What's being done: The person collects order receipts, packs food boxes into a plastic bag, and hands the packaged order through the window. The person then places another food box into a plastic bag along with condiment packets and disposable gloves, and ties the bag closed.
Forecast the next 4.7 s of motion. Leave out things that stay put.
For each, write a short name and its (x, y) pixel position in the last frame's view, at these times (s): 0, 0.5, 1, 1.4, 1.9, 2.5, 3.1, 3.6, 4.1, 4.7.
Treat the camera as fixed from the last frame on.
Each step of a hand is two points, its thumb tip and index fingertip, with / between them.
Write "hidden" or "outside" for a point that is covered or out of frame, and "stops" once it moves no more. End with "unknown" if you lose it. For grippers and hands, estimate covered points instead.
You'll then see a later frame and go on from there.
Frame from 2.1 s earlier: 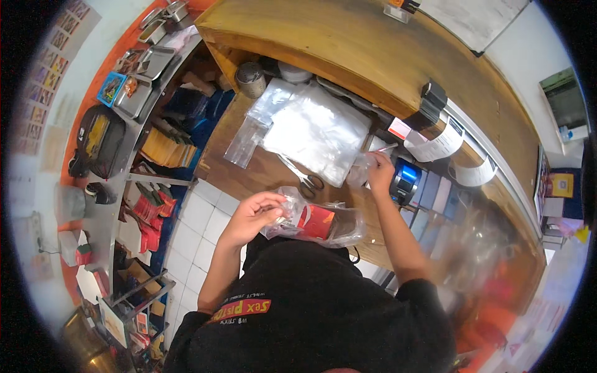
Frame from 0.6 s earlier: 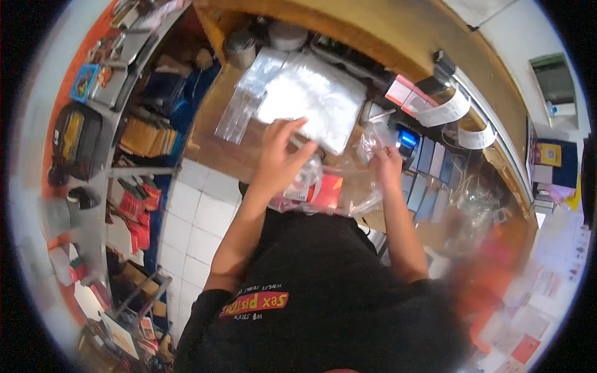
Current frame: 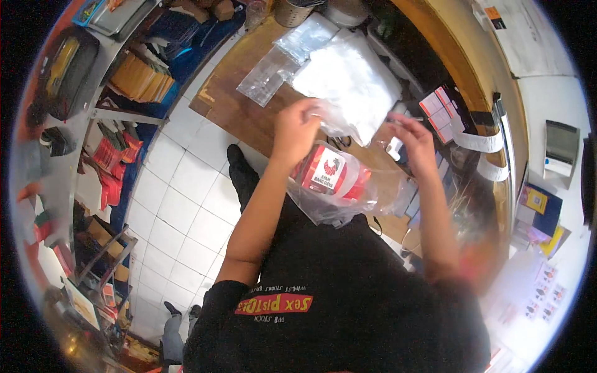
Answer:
green pack of disposable gloves: hidden hidden hidden (426, 136) (443, 188) (435, 177) (431, 173) (447, 169) (432, 190) (436, 184)
clear disposable glove: (338, 121) (218, 182) (238, 143) (401, 124) hidden hidden hidden hidden hidden hidden
left hand: (317, 113)/(318, 103) (192, 181)/(192, 180) (229, 127)/(228, 130) (405, 135)/(403, 108) (446, 156)/(441, 152) (442, 137)/(437, 134) (435, 129)/(430, 124) (440, 166)/(450, 168) (446, 173)/(443, 167) (434, 162)/(434, 167)
right hand: (397, 130)/(392, 117) (392, 35)/(392, 25) (425, 49)/(435, 44) (445, 154)/(454, 149) (462, 199)/(471, 189) (449, 189)/(447, 179) (448, 189)/(446, 180) (437, 192)/(445, 195) (450, 188)/(449, 179) (462, 192)/(471, 186)

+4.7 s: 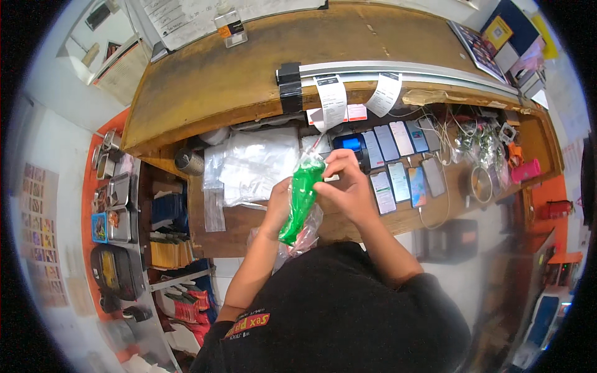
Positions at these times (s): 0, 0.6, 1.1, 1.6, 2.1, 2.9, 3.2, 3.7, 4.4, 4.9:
green pack of disposable gloves: (302, 198) (320, 220) (349, 195) (347, 187) (357, 192) (361, 193) (322, 191) (326, 184) (326, 189) (326, 196)
clear disposable glove: hidden hidden (311, 210) (308, 205) (310, 203) (313, 199) (323, 213) (303, 205) hidden hidden
left hand: (301, 178)/(308, 179) (321, 201)/(319, 196) (321, 205)/(317, 199) (318, 202)/(315, 193) (334, 191)/(327, 185) (314, 171)/(317, 175) (326, 185)/(328, 191) (302, 185)/(305, 188) (310, 189)/(310, 192) (315, 189)/(313, 189)
right hand: (321, 181)/(327, 164) (321, 165)/(324, 161) (357, 206)/(371, 203) (359, 198)/(361, 185) (363, 218)/(362, 192) (375, 212)/(379, 197) (338, 196)/(346, 190) (339, 186)/(335, 181) (329, 196)/(338, 196) (329, 193)/(332, 193)

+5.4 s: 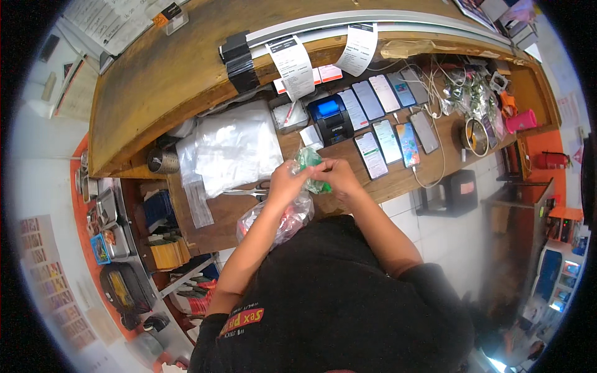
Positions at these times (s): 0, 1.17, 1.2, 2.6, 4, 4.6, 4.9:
clear plastic carrier bag: (280, 218) (280, 218) (280, 218) (280, 218) (260, 228) (260, 235) (251, 240)
green pack of disposable gloves: (312, 171) (285, 177) stops
clear disposable glove: hidden hidden hidden (242, 165) (244, 229) hidden hidden
clear disposable glove: hidden (331, 131) (330, 130) (297, 160) (251, 228) hidden hidden
left hand: (310, 164)/(299, 164) (296, 173)/(270, 143) (290, 171)/(262, 140) (237, 167)/(235, 148) (222, 235)/(218, 229) (212, 240)/(209, 236) (212, 240)/(208, 238)
right hand: (311, 173)/(313, 170) (360, 107)/(356, 106) (367, 108)/(363, 106) (294, 166)/(295, 151) (266, 220)/(257, 223) (252, 235)/(246, 233) (260, 236)/(255, 233)

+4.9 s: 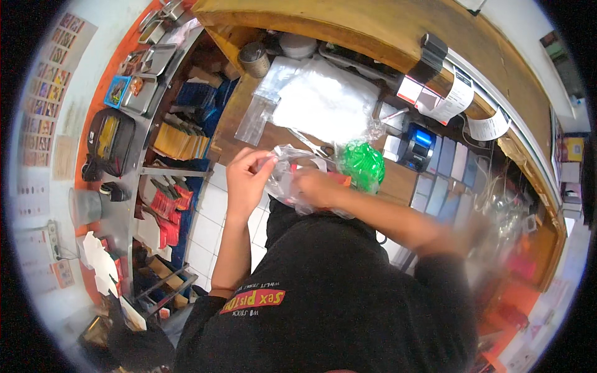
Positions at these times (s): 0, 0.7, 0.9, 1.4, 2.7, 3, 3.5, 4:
clear plastic carrier bag: (298, 186) (316, 184) (321, 181) (319, 179) (324, 179) (317, 180) (339, 183) (340, 191)
thin red twist tie: hidden hidden hidden hidden hidden hidden (401, 114) (332, 159)
left hand: (275, 159)/(271, 155) (276, 147)/(275, 145) (285, 150)/(280, 143) (301, 195)/(300, 162) (318, 174)/(317, 166) (314, 180)/(312, 175) (327, 180)/(327, 171) (334, 186)/(326, 177)
right hand: (302, 189)/(298, 183) (360, 206)/(354, 194) (369, 201)/(363, 200) (337, 209)/(359, 160) (385, 111)/(385, 112) (386, 106)/(386, 108) (393, 113)/(391, 112) (337, 157)/(334, 155)

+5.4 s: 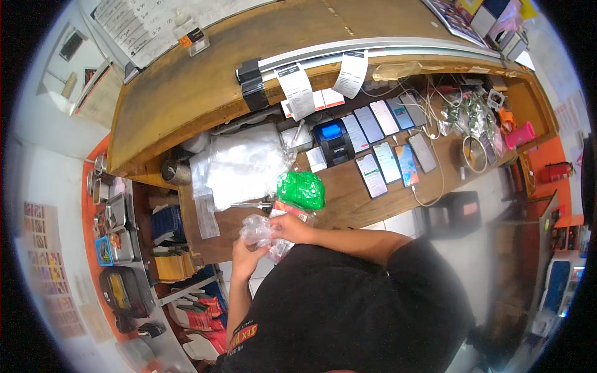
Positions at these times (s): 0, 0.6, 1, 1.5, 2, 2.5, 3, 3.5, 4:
clear plastic carrier bag: (275, 235) (277, 227) (276, 232) (277, 233) (278, 236) (278, 235) (275, 230) (278, 226) (265, 228)
red food box with white label: (287, 227) (289, 220) (287, 231) (284, 234) (284, 238) (284, 237) (283, 234) (286, 224) (275, 226)
white printed order receipt: (296, 90) (296, 90) (296, 90) (296, 90) (296, 90) (296, 90) (296, 90) (296, 90) (303, 172)
left hand: (267, 242)/(263, 233) (275, 242)/(279, 235) (274, 238)/(275, 235) (274, 235)/(273, 232) (274, 236)/(272, 232) (274, 236)/(273, 232) (269, 234)/(269, 230) (279, 240)/(269, 229) (292, 241)/(284, 214)
right hand: (273, 236)/(265, 222) (265, 224)/(268, 221) (280, 223)/(274, 217) (276, 230)/(268, 219) (276, 228)/(271, 217) (277, 228)/(271, 218) (276, 228)/(270, 221) (308, 114)/(331, 96) (313, 180)/(313, 174)

